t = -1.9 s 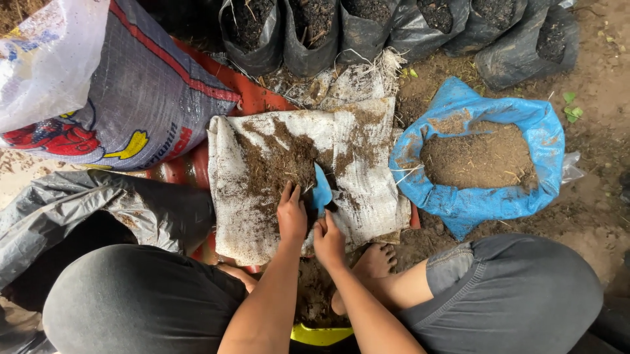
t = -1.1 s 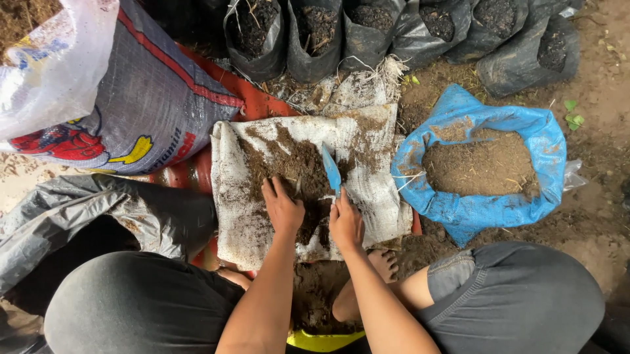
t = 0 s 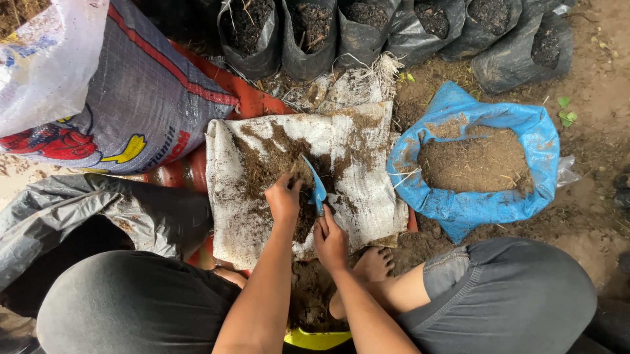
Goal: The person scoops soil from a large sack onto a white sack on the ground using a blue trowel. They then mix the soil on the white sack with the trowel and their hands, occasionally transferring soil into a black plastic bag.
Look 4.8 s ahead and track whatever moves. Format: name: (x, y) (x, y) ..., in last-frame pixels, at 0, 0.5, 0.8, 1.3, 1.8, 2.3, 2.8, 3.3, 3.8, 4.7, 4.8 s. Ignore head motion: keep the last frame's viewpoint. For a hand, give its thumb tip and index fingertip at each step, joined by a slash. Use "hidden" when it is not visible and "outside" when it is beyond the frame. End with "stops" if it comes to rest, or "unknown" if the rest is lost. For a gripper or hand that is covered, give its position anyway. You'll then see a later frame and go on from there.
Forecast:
blue hand trowel: (317, 187) (324, 178) (316, 188) (311, 188) (308, 183) (307, 181) (319, 183) (319, 182) (321, 168) (314, 186) (314, 186)
small pile of brown soil: (282, 169) (296, 177) (279, 171) (277, 170) (273, 169) (276, 166) (288, 169) (281, 169) (292, 168) (276, 169) (277, 169)
left hand: (300, 184)/(292, 175) (288, 195)/(284, 162) (305, 187)/(294, 163) (302, 179)/(293, 171) (298, 177)/(293, 170) (294, 175)/(289, 171) (294, 190)/(276, 173) (311, 187)/(310, 170) (294, 170)/(289, 162) (300, 182)/(295, 167) (302, 183)/(296, 166)
right hand: (321, 225)/(326, 208) (325, 213)/(334, 196) (317, 222)/(325, 204) (313, 226)/(320, 207) (311, 223)/(318, 202) (313, 221)/(319, 201) (321, 221)/(328, 203) (313, 221)/(321, 204) (321, 204)/(328, 184) (313, 223)/(320, 204) (313, 224)/(319, 204)

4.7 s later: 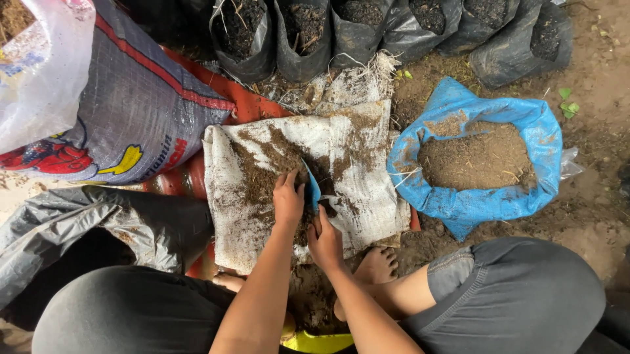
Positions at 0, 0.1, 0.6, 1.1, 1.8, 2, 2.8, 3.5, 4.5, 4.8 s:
blue hand trowel: (313, 189) (313, 189) (314, 185) (325, 207) (319, 198) (320, 190) (314, 180) (317, 187) (320, 174) (317, 177)
small pile of brown soil: (275, 173) (275, 173) (276, 174) (286, 180) (279, 175) (280, 175) (277, 174) (283, 170) (290, 175) (288, 177)
left hand: (299, 185)/(293, 170) (301, 186)/(295, 169) (297, 189)/(289, 177) (296, 221)/(279, 189) (311, 206)/(302, 182) (312, 200)/(304, 178) (298, 177)/(290, 166) (293, 193)/(280, 170) (285, 170)/(277, 162) (295, 175)/(278, 153)
right hand: (314, 227)/(320, 207) (314, 228)/(319, 207) (315, 228)/(321, 207) (327, 246)/(334, 233) (312, 235)/(317, 225) (313, 229)/(319, 218) (311, 220)/(319, 206) (315, 225)/(323, 212) (319, 210)/(329, 196) (316, 212)/(325, 196)

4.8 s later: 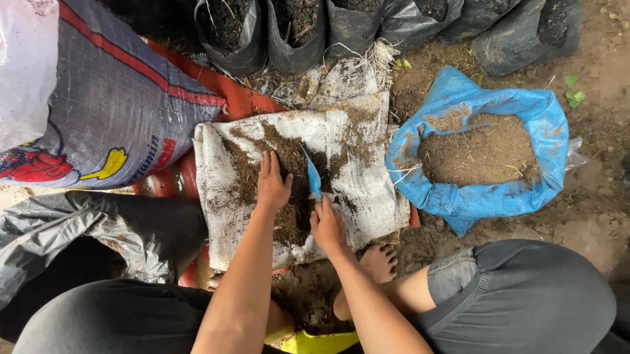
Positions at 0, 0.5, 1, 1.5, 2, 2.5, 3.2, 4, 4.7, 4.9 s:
blue hand trowel: (314, 177) (307, 191) (308, 187) (320, 180) (309, 192) (305, 190) (317, 181) (315, 184) (314, 176) (320, 180)
small pile of brown soil: (283, 177) (272, 172) (274, 172) (284, 173) (270, 172) (268, 170) (283, 173) (275, 169) (277, 170) (285, 174)
left hand: (291, 174)/(273, 151) (294, 178)/(284, 164) (294, 182)/(278, 169) (284, 187)/(266, 168) (306, 189)/(292, 165) (293, 180)/(288, 160) (278, 182)/(274, 168) (308, 186)/(306, 167) (290, 169)/(284, 167) (272, 186)/(266, 167)
right hand: (314, 213)/(322, 196) (305, 227)/(316, 211) (308, 225)/(317, 208) (322, 218)/(331, 204) (301, 229)/(308, 216) (297, 229)/(304, 214) (315, 222)/(326, 208) (300, 225)/(309, 210) (313, 218)/(322, 201) (317, 220)/(328, 206)

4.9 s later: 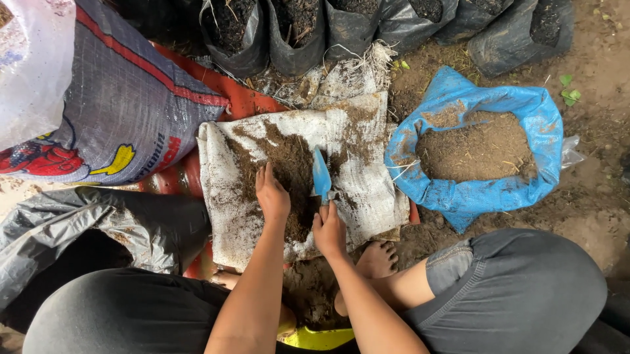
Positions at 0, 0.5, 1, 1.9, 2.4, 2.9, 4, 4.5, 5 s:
blue hand trowel: (321, 177) (309, 186) (313, 177) (313, 172) (308, 183) (313, 182) (311, 193) (319, 170) (312, 178)
small pile of brown soil: (286, 171) (273, 165) (273, 165) (284, 170) (275, 165) (273, 169) (273, 171) (283, 166) (274, 166)
left hand: (274, 183)/(267, 164) (297, 190)/(289, 167) (302, 178)/(301, 165) (294, 175)/(272, 154) (298, 179)/(289, 165) (302, 184)/(298, 170) (303, 195)/(293, 174) (287, 170)/(282, 173) (300, 186)/(287, 165)
right hand: (318, 215)/(329, 202) (302, 225)/(308, 209) (305, 220)/(312, 203) (313, 206)/(322, 189) (304, 220)/(312, 203) (306, 223)/(314, 206) (304, 229)/(309, 218) (317, 209)/(327, 194) (308, 218)/(316, 202)

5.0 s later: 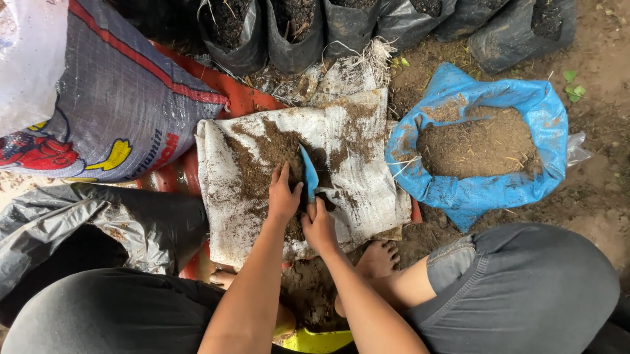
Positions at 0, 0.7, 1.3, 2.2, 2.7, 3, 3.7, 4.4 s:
left hand: (299, 183)/(285, 162) (293, 172)/(285, 166) (296, 185)/(272, 167) (284, 162)/(270, 156) (296, 175)/(286, 155) (301, 184)/(300, 171) (294, 182)/(286, 174) (299, 190)/(284, 169)

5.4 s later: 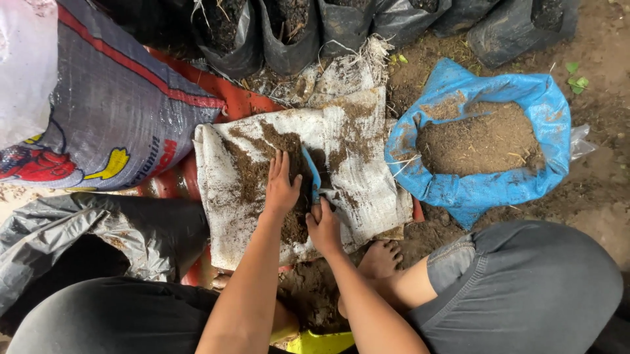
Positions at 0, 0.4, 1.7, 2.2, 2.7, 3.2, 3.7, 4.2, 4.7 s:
left hand: (299, 175)/(284, 152) (291, 172)/(287, 163) (292, 176)/(286, 170) (286, 174)/(282, 171) (287, 183)/(268, 168) (304, 186)/(294, 168) (300, 180)/(298, 165) (294, 176)/(290, 163) (276, 184)/(270, 165)
right hand: (311, 213)/(321, 197) (303, 224)/(307, 207) (302, 225)/(305, 209) (310, 220)/(318, 203) (315, 221)/(327, 206) (301, 223)/(306, 207) (303, 221)/(308, 205) (305, 216)/(314, 198) (312, 220)/(323, 203)

